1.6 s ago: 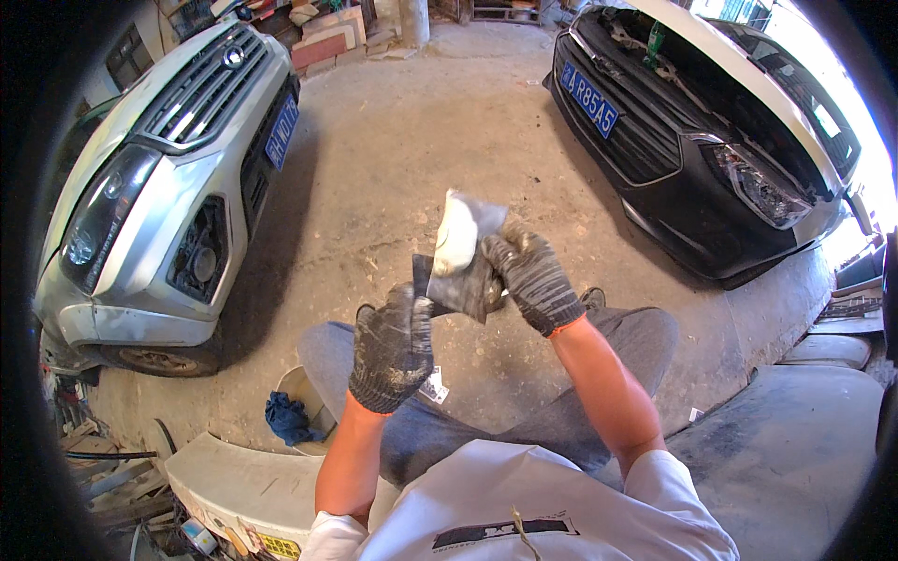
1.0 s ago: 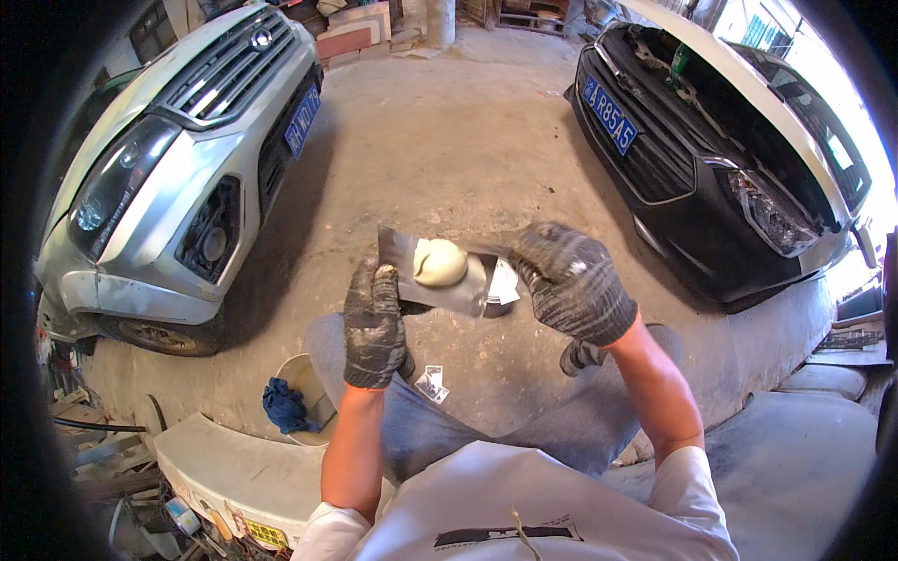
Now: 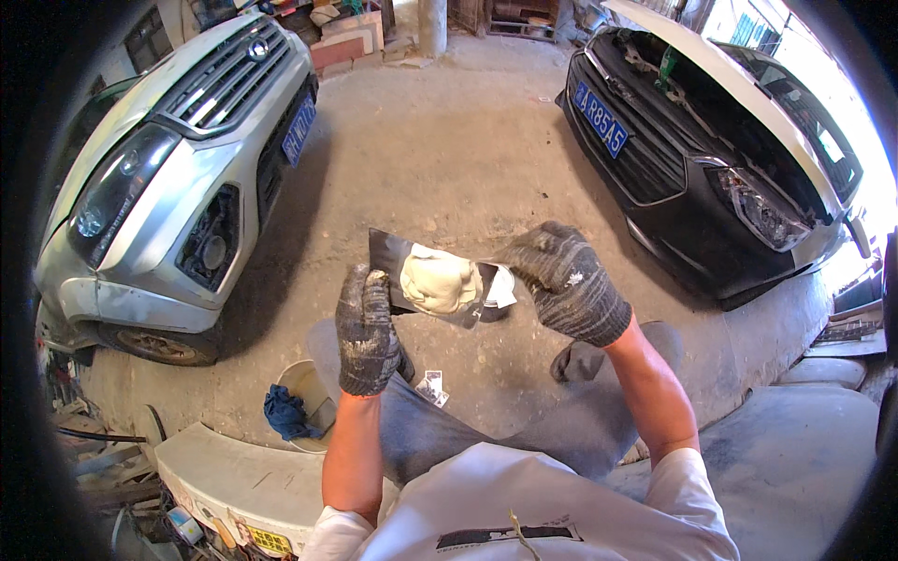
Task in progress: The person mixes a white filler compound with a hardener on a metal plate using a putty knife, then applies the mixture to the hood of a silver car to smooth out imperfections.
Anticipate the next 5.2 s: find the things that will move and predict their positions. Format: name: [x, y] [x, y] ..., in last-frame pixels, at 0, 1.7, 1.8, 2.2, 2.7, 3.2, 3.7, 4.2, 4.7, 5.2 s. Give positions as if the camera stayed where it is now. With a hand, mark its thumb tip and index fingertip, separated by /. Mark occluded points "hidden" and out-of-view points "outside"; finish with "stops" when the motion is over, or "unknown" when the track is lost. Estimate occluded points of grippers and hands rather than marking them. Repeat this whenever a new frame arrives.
small flat metal scraper: [427, 278] [160, 41] [156, 35] [158, 27] [157, 30] [138, 64] [118, 63] [117, 66] hidden hidden
wide metal putty knife: [485, 261] [228, 10] [224, 11] [196, 8] hidden hidden hidden hidden [150, 65] [134, 77]
left hand: [376, 282]/[372, 265] [131, 79]/[135, 56] [128, 71]/[133, 49] [148, 36]/[147, 39] [130, 46]/[135, 52] [106, 94]/[106, 98] [113, 70]/[109, 76] unknown
right hand: [524, 284]/[504, 246] outside/[243, 3] outside/[238, 5] outside/[207, 3] outside unknown

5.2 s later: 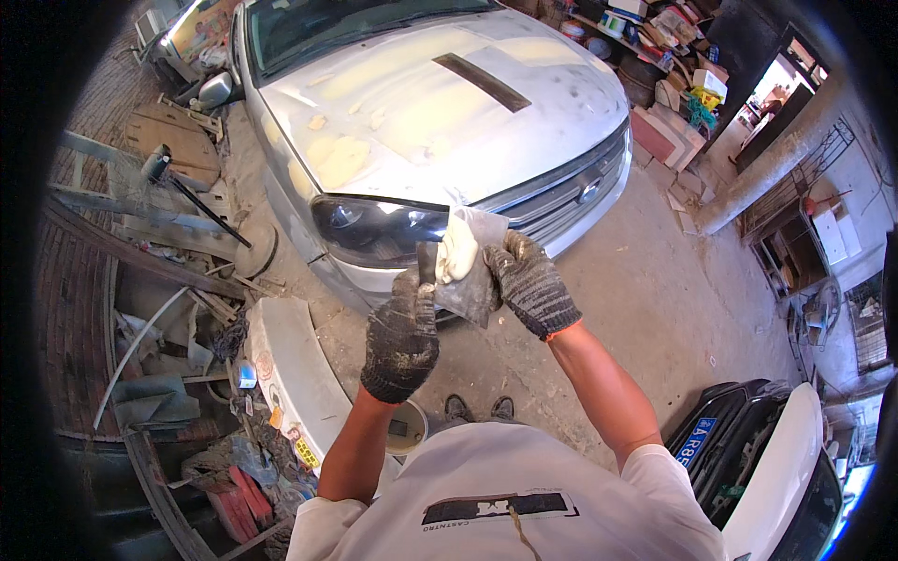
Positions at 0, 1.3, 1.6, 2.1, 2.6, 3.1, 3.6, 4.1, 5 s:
small flat metal scraper: [427, 265] [400, 284] [370, 261] [423, 287] [528, 250] [602, 201] [624, 173] [628, 148] [610, 125]
wide metal putty knife: [470, 264] [449, 250] [468, 258] [517, 257] [549, 284] [614, 226] [637, 191] [646, 160] [631, 135]
long dark flexible steel blade: [481, 83] [481, 83] [481, 83] [481, 83] [481, 83] [481, 83] [478, 82] [463, 88] [462, 89]
left hand: [427, 302]/[422, 277] [387, 318]/[386, 296] [341, 312]/[338, 283] [390, 298]/[393, 290] [503, 255]/[504, 257] [535, 157]/[532, 163] [500, 111]/[457, 106] [472, 122]/[439, 122] [489, 139]/[471, 140]
right hand: [487, 250]/[489, 247] [472, 246]/[470, 247] [485, 250]/[484, 251] [536, 258]/[531, 260] [565, 277]/[556, 273] [628, 224]/[621, 222] [649, 183]/[640, 181] [652, 154]/[646, 156] [637, 127]/[629, 128]

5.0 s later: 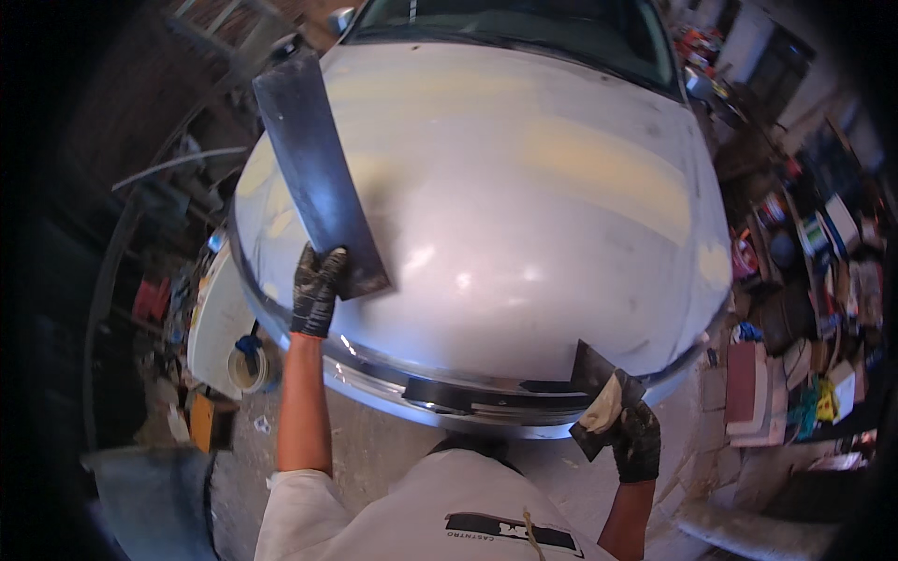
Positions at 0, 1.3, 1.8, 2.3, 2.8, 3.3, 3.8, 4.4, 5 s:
small flat metal scraper: [598, 370] [544, 323] [543, 327] [538, 326] [532, 327] [524, 327] [514, 337] [438, 350] [374, 440]
wide metal putty knife: [606, 412] [572, 354] [571, 356] [568, 354] [562, 353] [556, 356] [555, 363] [563, 359] [473, 166]
long dark flexible steel blade: [317, 174] [331, 398] [375, 429] [373, 432] [383, 428] [385, 416] [396, 350] [357, 360] [368, 509]
left hand: [340, 251]/[337, 237] [326, 379]/[347, 383] [339, 399]/[355, 385] [362, 457]/[369, 400] [388, 447]/[379, 402] [386, 439]/[380, 424] [444, 377]/[460, 367] [396, 370]/[410, 377] [377, 501]/[383, 465]
right hand: [627, 412]/[621, 399] [589, 347]/[586, 349] [593, 346]/[582, 344] [588, 346]/[578, 340] [583, 345]/[572, 340] [579, 353]/[566, 343] [574, 349]/[564, 348] [587, 341]/[570, 326] [496, 159]/[475, 154]

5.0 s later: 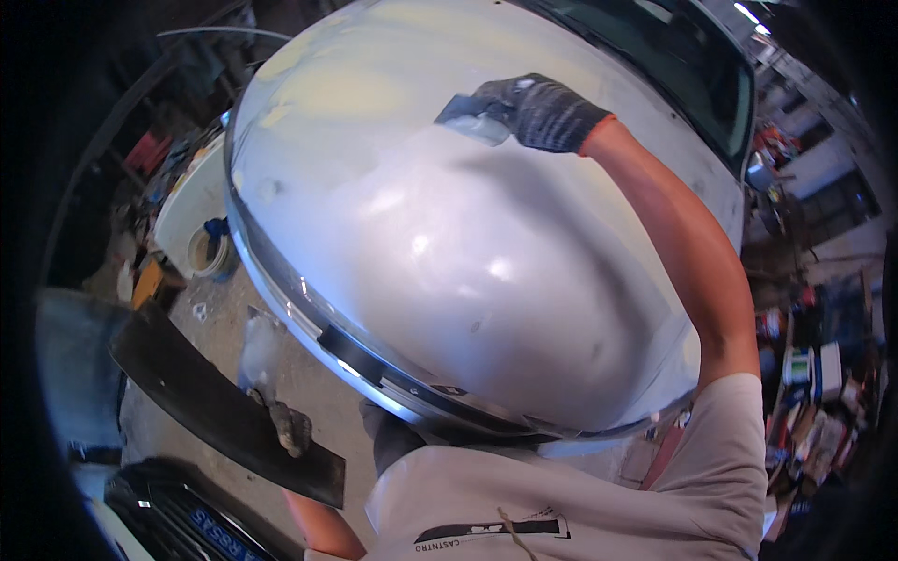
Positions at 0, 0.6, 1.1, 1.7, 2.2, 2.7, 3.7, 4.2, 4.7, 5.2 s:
small flat metal scraper: [261, 353] [274, 418] [297, 401] [309, 386] [302, 389] [303, 396] [306, 363] [380, 315] [441, 359] [519, 397]
wide metal putty knife: [473, 118] [414, 153] [518, 200] [563, 221] [391, 165] [417, 222] [507, 291] [531, 316] [485, 385] [561, 419]
long dark flexible steel blade: [219, 415] [248, 484] [259, 460] [268, 438] [260, 443] [264, 444] [345, 428] [338, 355] [398, 366] [454, 388]
left hand: [240, 415]/[257, 381] [274, 480]/[283, 443] [292, 458]/[322, 456] [286, 444]/[305, 430] [283, 455]/[315, 464] [282, 447]/[314, 466] [307, 409]/[343, 415] [350, 386]/[386, 393] [391, 388]/[413, 408] [442, 417]/[466, 410]
right hand: [499, 119]/[480, 108] [430, 145]/[416, 143] [536, 183]/[521, 178] [580, 225]/[553, 214] [414, 163]/[396, 162] [446, 232]/[435, 218] [532, 306]/[522, 292] [551, 321]/[539, 311] [509, 391]/[506, 385] [582, 425]/[570, 410]

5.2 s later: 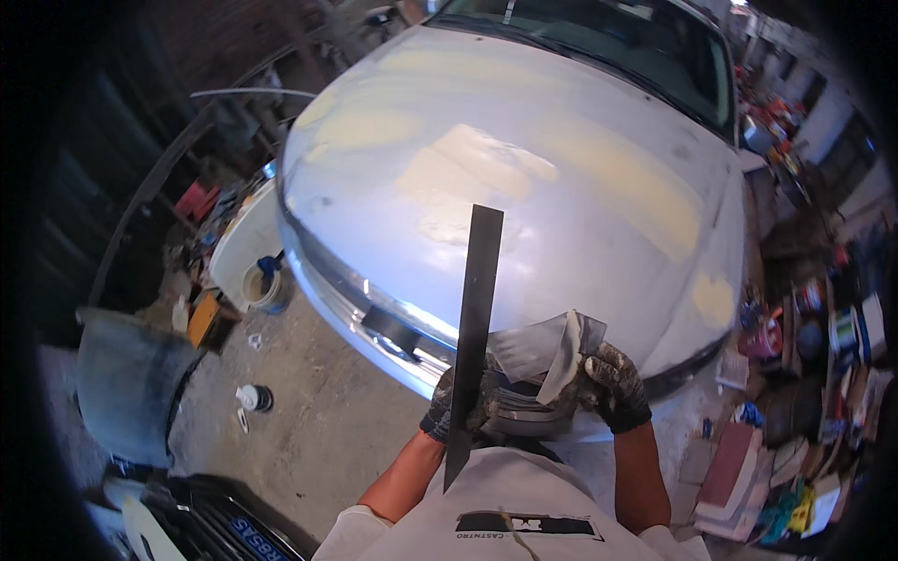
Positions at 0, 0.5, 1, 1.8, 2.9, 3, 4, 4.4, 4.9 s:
small flat metal scraper: [533, 349] [382, 191] [367, 144] [349, 137] stops
wide metal putty knife: [570, 359] [405, 176] [382, 126] [353, 296] [513, 136] [512, 139] [457, 152] [490, 171] [564, 218]
long dark flexible steel blade: [473, 344] [347, 426] [338, 449] [412, 349] [430, 144] [437, 141] [410, 151] [437, 168] [509, 211]
left hand: [463, 368]/[486, 366] [350, 429]/[365, 417] [336, 466]/[340, 450] [397, 335]/[418, 325] [404, 176]/[410, 162] [407, 174]/[413, 162] [380, 180]/[387, 158] [408, 205]/[419, 179] [493, 265]/[498, 224]
right hand: [589, 361]/[579, 352] [416, 165]/[421, 171] [382, 119]/[388, 121] [393, 294]/[356, 286] [483, 106]/[455, 78] [481, 115]/[453, 89] [445, 133]/[427, 130] [479, 144]/[455, 143] [552, 187]/[528, 176]

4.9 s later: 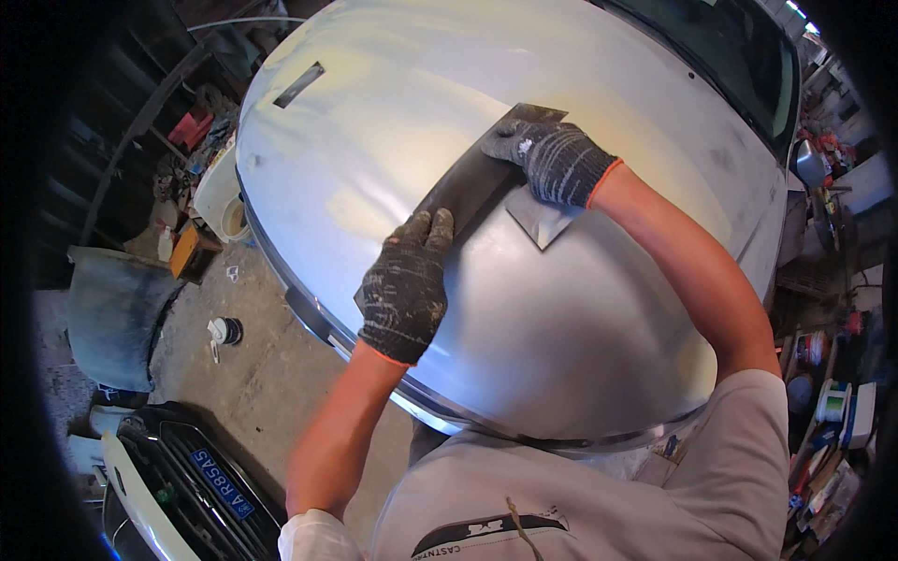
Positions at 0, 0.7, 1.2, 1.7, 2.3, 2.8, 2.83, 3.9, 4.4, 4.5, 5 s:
wide metal putty knife: [542, 215] [652, 351] [669, 328] [411, 92] [456, 132] [551, 222] [555, 227] [657, 367] [671, 393] [672, 397] [682, 398]
long dark flexible steel blade: [463, 196] [586, 319] [585, 311] [345, 106] [376, 134] [464, 204] [470, 207] [599, 329] [613, 355] [617, 359] [635, 377]
left hand: [426, 268]/[441, 214] [558, 390]/[573, 352] [546, 369]/[571, 329] [297, 150]/[316, 118] [326, 188]/[345, 153] [411, 276]/[429, 228] [417, 282]/[435, 232] [550, 413]/[570, 368] [567, 434]/[586, 387] [573, 436]/[593, 391] [590, 435]/[616, 398]
right hand: [532, 170]/[503, 151] [647, 308]/[624, 270] [668, 285]/[638, 249] [402, 92]/[380, 84] [446, 125]/[416, 108] [534, 172]/[494, 155] [541, 180]/[501, 159] [659, 372]/[632, 284] [660, 356]/[648, 317] [658, 361]/[650, 320] [685, 360]/[668, 328]

